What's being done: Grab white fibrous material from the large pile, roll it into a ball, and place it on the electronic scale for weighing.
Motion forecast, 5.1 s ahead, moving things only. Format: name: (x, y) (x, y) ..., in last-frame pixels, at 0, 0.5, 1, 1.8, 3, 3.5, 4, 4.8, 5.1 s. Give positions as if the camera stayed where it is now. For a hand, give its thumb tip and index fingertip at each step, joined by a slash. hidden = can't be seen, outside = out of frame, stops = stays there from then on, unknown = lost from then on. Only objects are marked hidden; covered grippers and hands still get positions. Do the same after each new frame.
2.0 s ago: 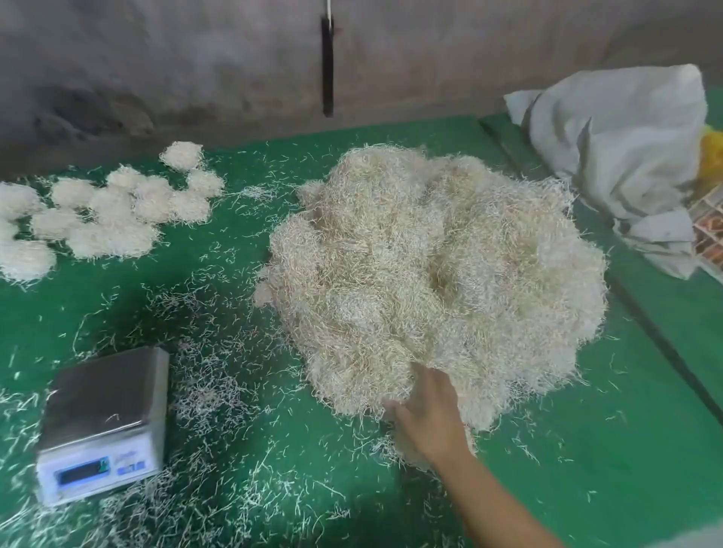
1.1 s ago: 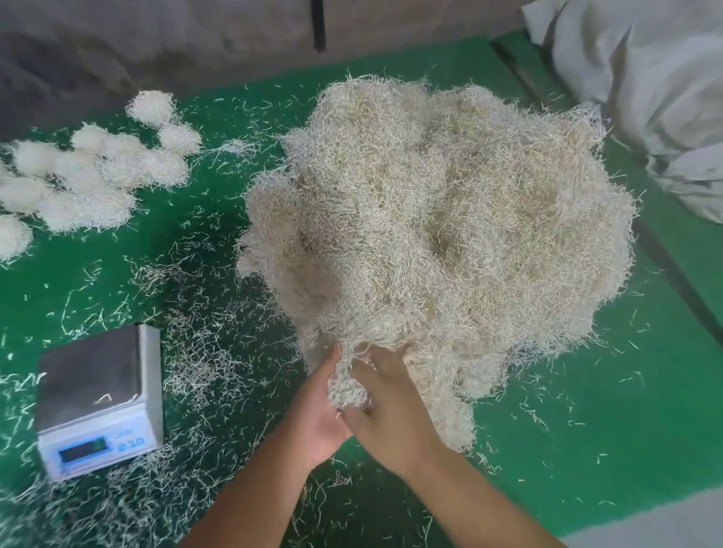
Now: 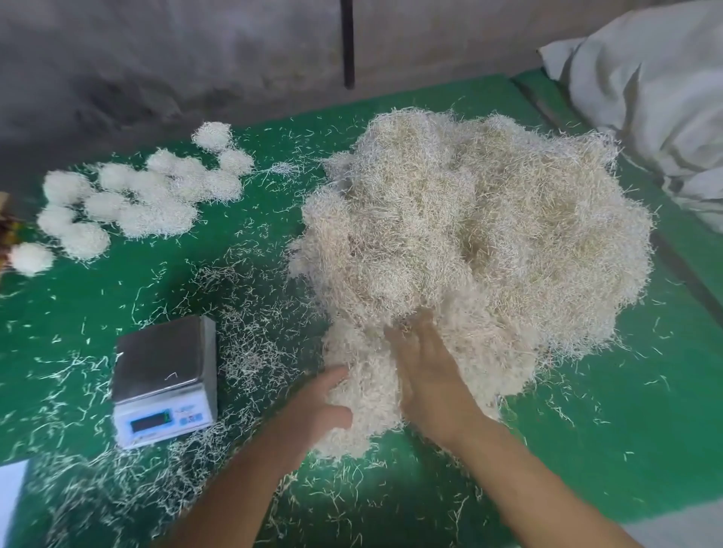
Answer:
white fiber ball: (364, 395) (358, 405) (329, 383) (305, 366) (199, 358) (215, 385) (245, 416) (79, 542) outside
left hand: (356, 422)/(355, 366) (318, 411)/(345, 380) (296, 382)/(294, 345) (251, 384)/(231, 357) (153, 364)/(131, 354) (193, 390)/(174, 370) (254, 443)/(250, 389) (79, 482)/(122, 477) outside/(29, 475)
right hand: (419, 392)/(389, 322) (394, 404)/(387, 358) (429, 352)/(425, 309) (434, 347)/(435, 345) (303, 371)/(308, 390) (284, 321)/(297, 302) (219, 395)/(212, 410) (73, 490)/(70, 493) outside/(16, 466)

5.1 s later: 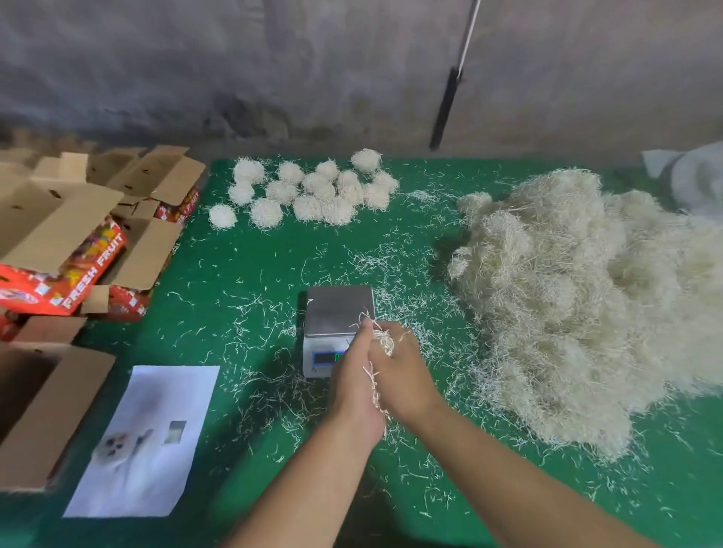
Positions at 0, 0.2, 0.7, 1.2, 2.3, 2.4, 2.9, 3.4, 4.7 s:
white fiber ball: (377, 356) (328, 357) (280, 379) (295, 333) (296, 366) (288, 380) (309, 337) (320, 292) (342, 295)
left hand: (373, 319)/(388, 330) (322, 330)/(331, 330) (274, 342)/(284, 360) (281, 295)/(298, 306) (291, 359)/(306, 361) (285, 357)/(300, 362) (317, 315)/(308, 309) (331, 308)/(315, 282) (300, 331)/(308, 324)
right hand: (361, 334)/(368, 325) (315, 340)/(334, 334) (303, 322)/(268, 352) (297, 293)/(287, 308) (279, 361)/(297, 351) (290, 347)/(292, 353) (306, 315)/(297, 330) (320, 279)/(325, 290) (375, 318)/(370, 324)

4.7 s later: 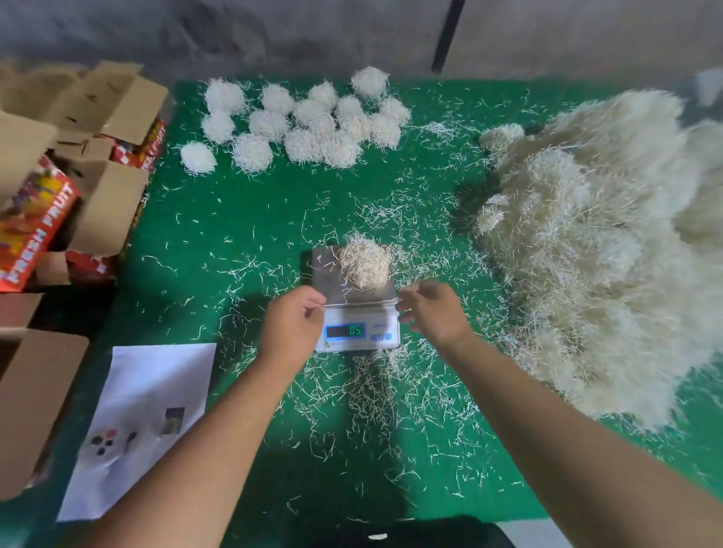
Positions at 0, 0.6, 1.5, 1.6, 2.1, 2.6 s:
white fiber ball: (365, 263) (365, 263) (369, 254) (371, 267) (352, 285) (331, 241)
left hand: (315, 310)/(324, 301) (318, 316)/(313, 297) (380, 263)/(369, 247) (393, 280)/(368, 260) (364, 300)/(331, 271) (283, 356)/(274, 349)
right hand: (407, 292)/(402, 299) (404, 298)/(398, 306) (419, 263)/(414, 271) (416, 256)/(406, 267) (340, 276)/(358, 284) (323, 246)/(349, 234)

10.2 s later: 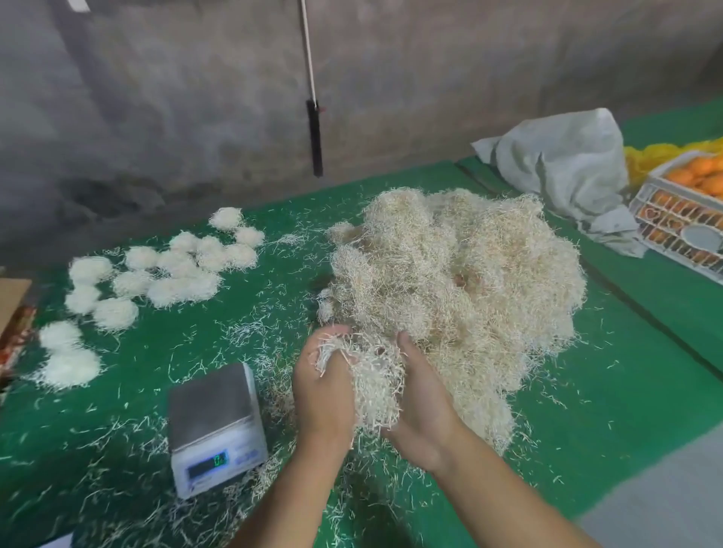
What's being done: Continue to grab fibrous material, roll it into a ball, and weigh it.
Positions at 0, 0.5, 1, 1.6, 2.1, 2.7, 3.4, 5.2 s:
white fiber ball: (369, 379) (354, 415) (260, 439) (261, 433) (301, 402) (253, 419) (284, 438) (216, 387)
left hand: (340, 357)/(347, 324) (334, 373)/(324, 337) (232, 399)/(273, 414) (227, 387)/(231, 380) (282, 392)/(288, 357) (241, 366)/(271, 379) (271, 413)/(280, 427) (201, 409)/(212, 362)
right hand: (402, 327)/(372, 330) (345, 362)/(332, 384) (233, 432)/(252, 464) (282, 387)/(267, 405) (275, 389)/(265, 392) (246, 390)/(230, 386) (271, 409)/(247, 426) (397, 498)/(408, 505)

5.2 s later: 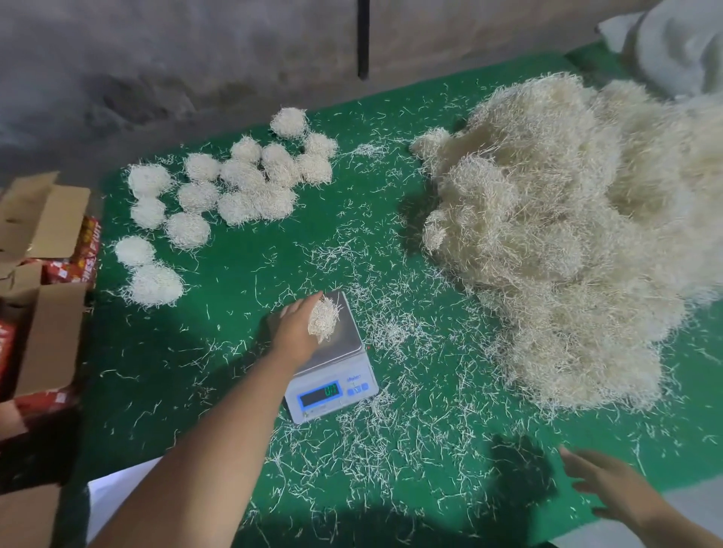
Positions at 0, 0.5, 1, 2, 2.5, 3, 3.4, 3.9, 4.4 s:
loose tuft of white fibers: hidden hidden hidden (536, 365) (549, 381) (480, 415) (468, 426) (422, 403) (484, 374)
left hand: (311, 340)/(318, 291) (259, 397)/(254, 380) (262, 428)/(266, 409) (354, 489)/(356, 470) (471, 472)/(458, 469) (469, 424)/(435, 393) (433, 412)/(411, 398) (401, 409)/(365, 371) (453, 344)/(451, 334)

